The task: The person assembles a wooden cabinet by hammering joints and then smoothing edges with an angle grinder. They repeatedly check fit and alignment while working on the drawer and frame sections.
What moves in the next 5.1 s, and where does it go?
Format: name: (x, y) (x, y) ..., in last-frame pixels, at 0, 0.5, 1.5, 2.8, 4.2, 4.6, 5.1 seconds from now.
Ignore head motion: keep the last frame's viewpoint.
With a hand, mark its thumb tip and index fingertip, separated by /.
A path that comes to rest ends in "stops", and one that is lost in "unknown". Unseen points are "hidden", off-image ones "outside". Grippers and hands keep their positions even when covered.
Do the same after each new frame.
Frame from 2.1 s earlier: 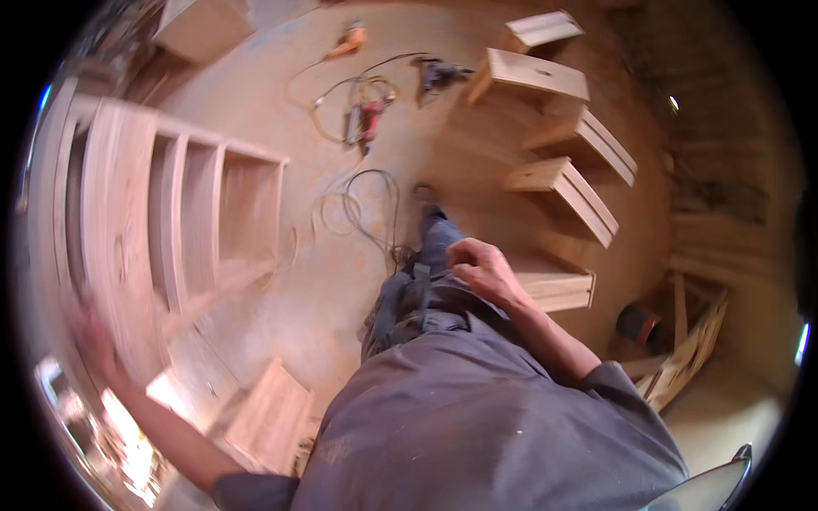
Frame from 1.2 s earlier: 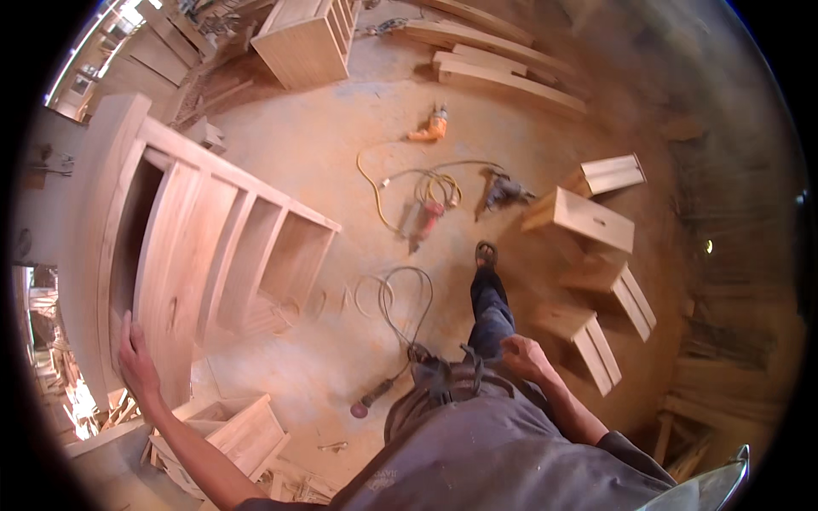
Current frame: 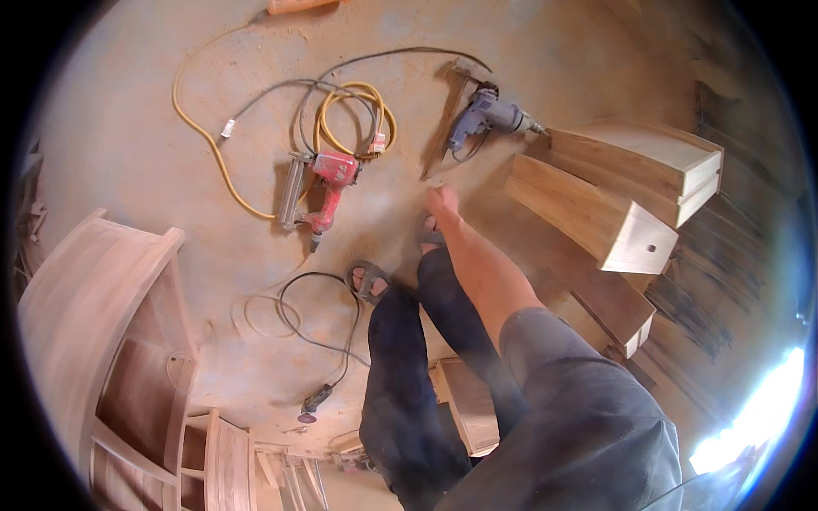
short sledgehammer with wooden handle: (449, 112) (468, 98) hidden hidden (447, 416) (434, 362) (458, 325)
right hand: (425, 192)/(430, 198) (437, 115)/(433, 125) unknown

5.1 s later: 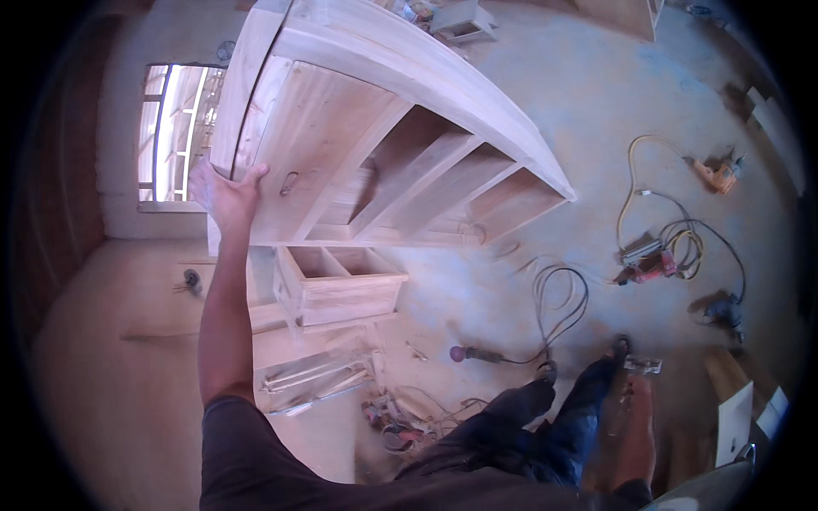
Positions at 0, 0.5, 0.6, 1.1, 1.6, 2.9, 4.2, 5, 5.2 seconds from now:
short sledgehammer with wooden handle: (633, 385) (627, 413) (630, 411) (630, 383) (627, 345) (214, 37) (249, 48) stops
wide wooden drawer with curved front and slot handle: (297, 172) (297, 172) (297, 172) (297, 172) (322, 166) (319, 168) (319, 168) hidden hidden
left hand: (266, 168)/(211, 158) (280, 158)/(231, 147) (276, 161)/(231, 150) (265, 166)/(225, 178) (296, 188)/(310, 175) (285, 235)/(283, 237) unknown
right hand: (630, 376)/(627, 384) (629, 399)/(625, 408) (634, 396)/(627, 405) (666, 340)/(660, 347) (633, 338)/(633, 343) (194, 56)/(214, 55) (427, 111)/(419, 94) (423, 111)/(413, 93) (433, 117)/(427, 88)

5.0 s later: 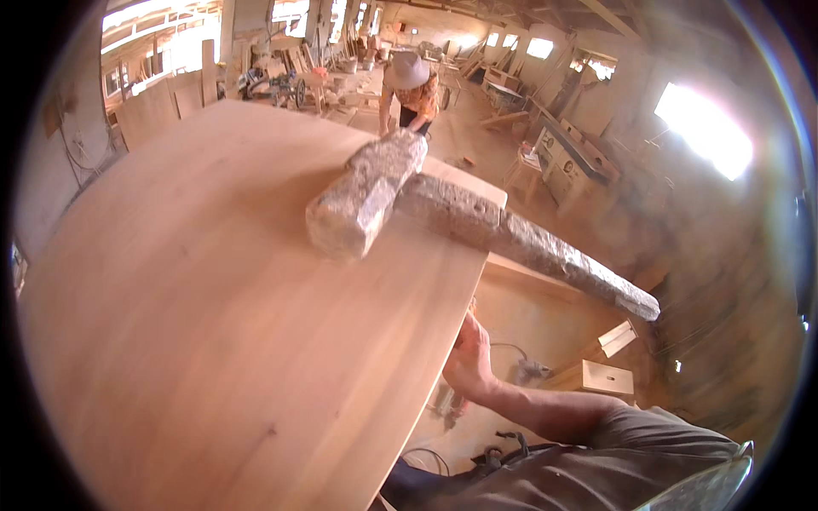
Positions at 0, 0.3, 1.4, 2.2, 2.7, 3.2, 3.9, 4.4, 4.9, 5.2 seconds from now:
short sledgehammer with wooden handle: (473, 220) (473, 220) (440, 327) (614, 195) (525, 281) (569, 302) (551, 382) (537, 419) (543, 438) (534, 368)
wide wooden drawer with curved front and slot handle: hidden hidden (355, 487) (390, 485) (384, 491) (356, 480) (280, 449) (293, 451) (383, 489) outside
right hand: (435, 336)/(433, 320) (435, 341)/(432, 316) (501, 335)/(486, 349) (609, 256)/(601, 229) (572, 297)/(552, 263) (585, 335)/(574, 319) (565, 402)/(558, 394) (526, 420)/(529, 421) (528, 434)/(528, 436) (545, 385)/(540, 383)

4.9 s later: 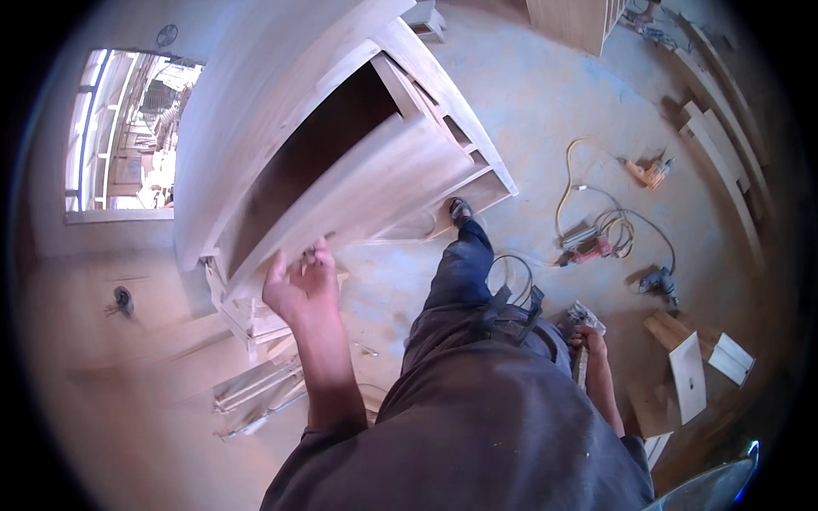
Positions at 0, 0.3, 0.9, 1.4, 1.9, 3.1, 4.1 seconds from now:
short sledgehammer with wooden handle: (583, 345) (608, 259) (550, 104) (612, 278) (595, 334) (543, 357) (517, 370)
wide wooden drawer with curved front and slot handle: (326, 215) (335, 262) (341, 252) (306, 174) (292, 180) stops
left hand: (278, 252)/(293, 240) (291, 306)/(301, 292) (300, 304)/(313, 281) (271, 194)/(283, 188) (238, 193)/(195, 183) (203, 203)/(189, 157) (201, 232)/(154, 230)
right hand: (577, 325)/(574, 327) (593, 283)/(596, 276) (561, 161)/(560, 108) (596, 302)/(603, 293) (588, 322)/(593, 327) (535, 353)/(536, 355) (511, 366)/(511, 370)

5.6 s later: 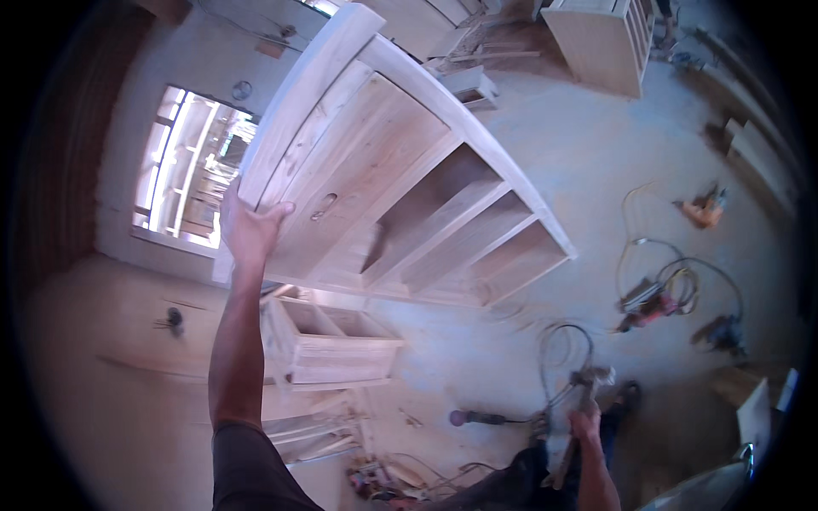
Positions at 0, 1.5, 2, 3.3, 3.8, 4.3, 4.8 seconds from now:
short sledgehammer with wooden handle: (584, 406) (441, 160) (332, 256) (324, 301) (332, 263) (516, 383) (544, 379)
left hand: (280, 216)/(233, 188) (296, 193)/(256, 176) (322, 256)/(300, 251) (318, 256)/(295, 259) (315, 257)/(295, 257) (273, 255)/(278, 246) (280, 257)/(284, 256)
right hand: (570, 414)/(574, 408) (441, 175)/(433, 165) (337, 251)/(325, 248) (322, 278)/(313, 278) (340, 258)/(328, 253) (505, 389)/(518, 381) (527, 389)/(544, 384)

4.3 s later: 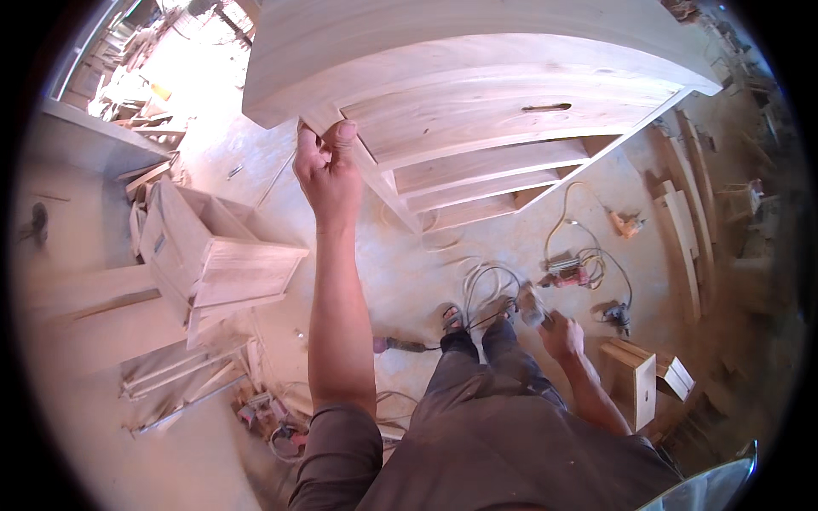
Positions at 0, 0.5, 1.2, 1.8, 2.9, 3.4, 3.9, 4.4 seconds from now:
short sledgehammer with wooden handle: (548, 323) (558, 320) (508, 321) (397, 224) (387, 301) (385, 296) (375, 231) (358, 243)
left hand: (355, 119)/(331, 104) (347, 127)/(320, 126) (378, 108)/(251, 51) (319, 117)/(234, 60) (334, 108)/(357, 112) (323, 112)/(336, 109) (320, 108)/(338, 106) (345, 140)/(375, 152)
right hand: (540, 328)/(548, 322) (547, 328)/(553, 325) (494, 304)/(502, 305) (379, 207)/(390, 214) (390, 268)/(384, 265) (384, 268)/(379, 270) (354, 202)/(372, 202) (347, 229)/(348, 233)

